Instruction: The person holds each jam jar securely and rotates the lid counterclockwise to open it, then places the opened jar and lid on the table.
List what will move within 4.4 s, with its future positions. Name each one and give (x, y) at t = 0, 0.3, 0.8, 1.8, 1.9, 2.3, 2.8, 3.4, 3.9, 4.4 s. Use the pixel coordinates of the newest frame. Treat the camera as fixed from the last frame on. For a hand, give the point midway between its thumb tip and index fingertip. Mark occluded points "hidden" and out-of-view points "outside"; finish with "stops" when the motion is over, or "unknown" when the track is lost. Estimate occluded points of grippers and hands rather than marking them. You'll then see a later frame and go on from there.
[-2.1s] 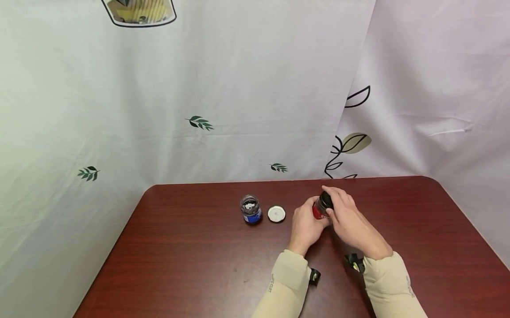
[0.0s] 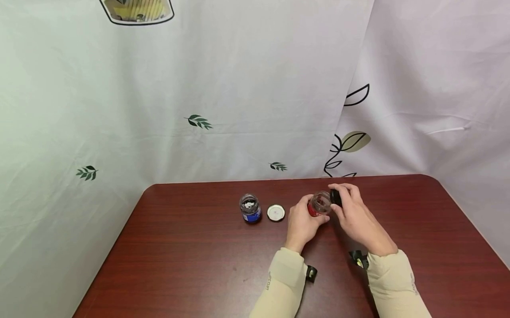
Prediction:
black jar lid with white inside: (335, 198) (337, 198) (340, 200) (339, 205) (339, 206) (338, 208) (337, 209) stops
right hand: (330, 197) (332, 197) (336, 199) (337, 204) (337, 204) (338, 207) (337, 209) stops

